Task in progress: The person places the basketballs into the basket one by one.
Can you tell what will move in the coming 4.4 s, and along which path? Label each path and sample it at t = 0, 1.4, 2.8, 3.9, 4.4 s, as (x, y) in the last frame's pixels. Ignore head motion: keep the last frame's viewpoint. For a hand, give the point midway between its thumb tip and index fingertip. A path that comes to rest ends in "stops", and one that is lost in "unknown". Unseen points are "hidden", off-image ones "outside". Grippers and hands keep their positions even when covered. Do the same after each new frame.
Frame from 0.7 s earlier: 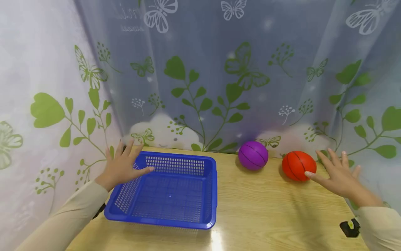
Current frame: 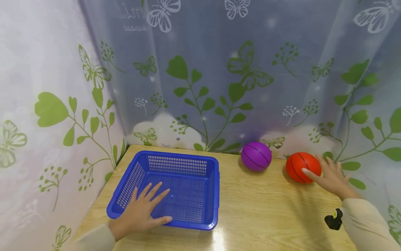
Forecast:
orange-red mini basketball: (303, 167) (300, 169) (301, 176) (250, 145) (200, 147)
left hand: (172, 198) (170, 215) (132, 169) stops
right hand: (305, 159) (300, 165) (303, 169) (255, 140) (208, 141)

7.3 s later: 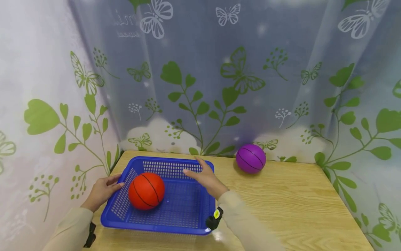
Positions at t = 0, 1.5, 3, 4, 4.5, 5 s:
purple mini basketball: (251, 159) (249, 158) (251, 159) (247, 168) (243, 170) (241, 168)
right hand: (191, 161) (250, 156) (249, 160) (250, 162) (245, 166) (243, 163)

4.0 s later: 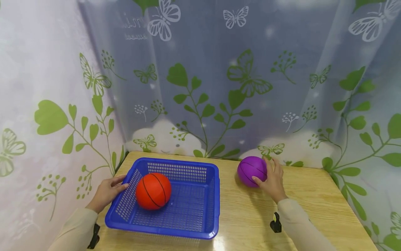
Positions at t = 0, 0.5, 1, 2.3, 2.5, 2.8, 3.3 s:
purple mini basketball: (253, 172) (249, 174) (246, 172) (194, 188) (188, 192) (186, 195) (185, 196)
right hand: (255, 166) (251, 170) (249, 166) (197, 181) (192, 185) (189, 188) (188, 189)

